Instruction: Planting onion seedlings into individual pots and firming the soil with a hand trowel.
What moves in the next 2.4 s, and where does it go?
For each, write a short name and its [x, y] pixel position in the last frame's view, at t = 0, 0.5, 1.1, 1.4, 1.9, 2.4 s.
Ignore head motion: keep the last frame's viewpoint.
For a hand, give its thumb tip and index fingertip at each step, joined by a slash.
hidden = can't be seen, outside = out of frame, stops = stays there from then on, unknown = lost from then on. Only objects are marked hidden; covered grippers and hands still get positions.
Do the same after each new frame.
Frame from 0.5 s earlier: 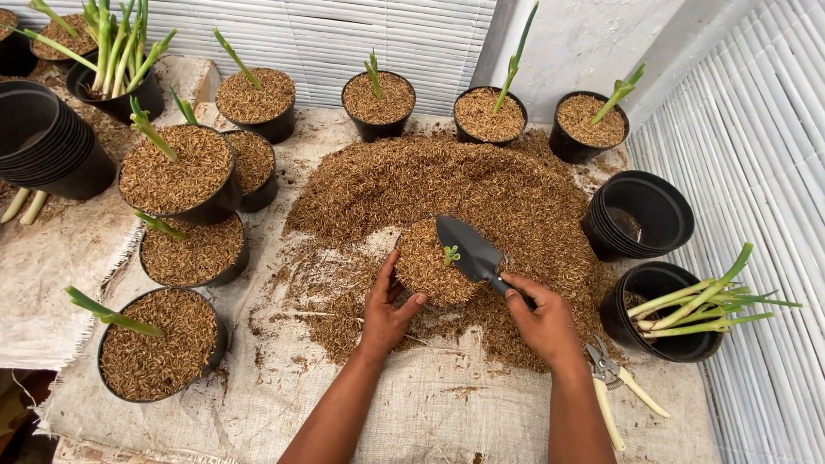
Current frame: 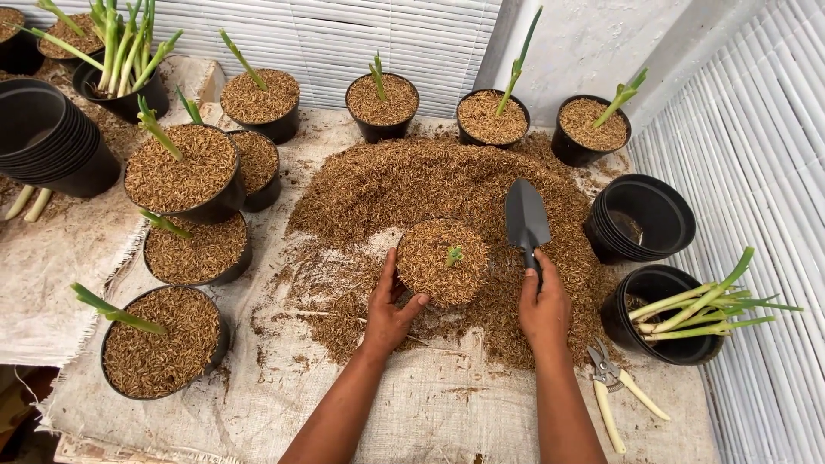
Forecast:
black pot with soil and onion seedling: [442, 263] [442, 264] [443, 263] [447, 264] [377, 266] [229, 261]
left hand: [425, 296]/[390, 249] [424, 296]/[391, 253] [418, 286]/[396, 267] [426, 288]/[399, 260] [366, 301]/[350, 286] [230, 309]/[229, 311]
right hand: [532, 278]/[537, 257] [512, 276]/[511, 253] [474, 301]/[483, 275] [484, 300]/[479, 298] [479, 289]/[485, 252] [471, 294]/[478, 255]

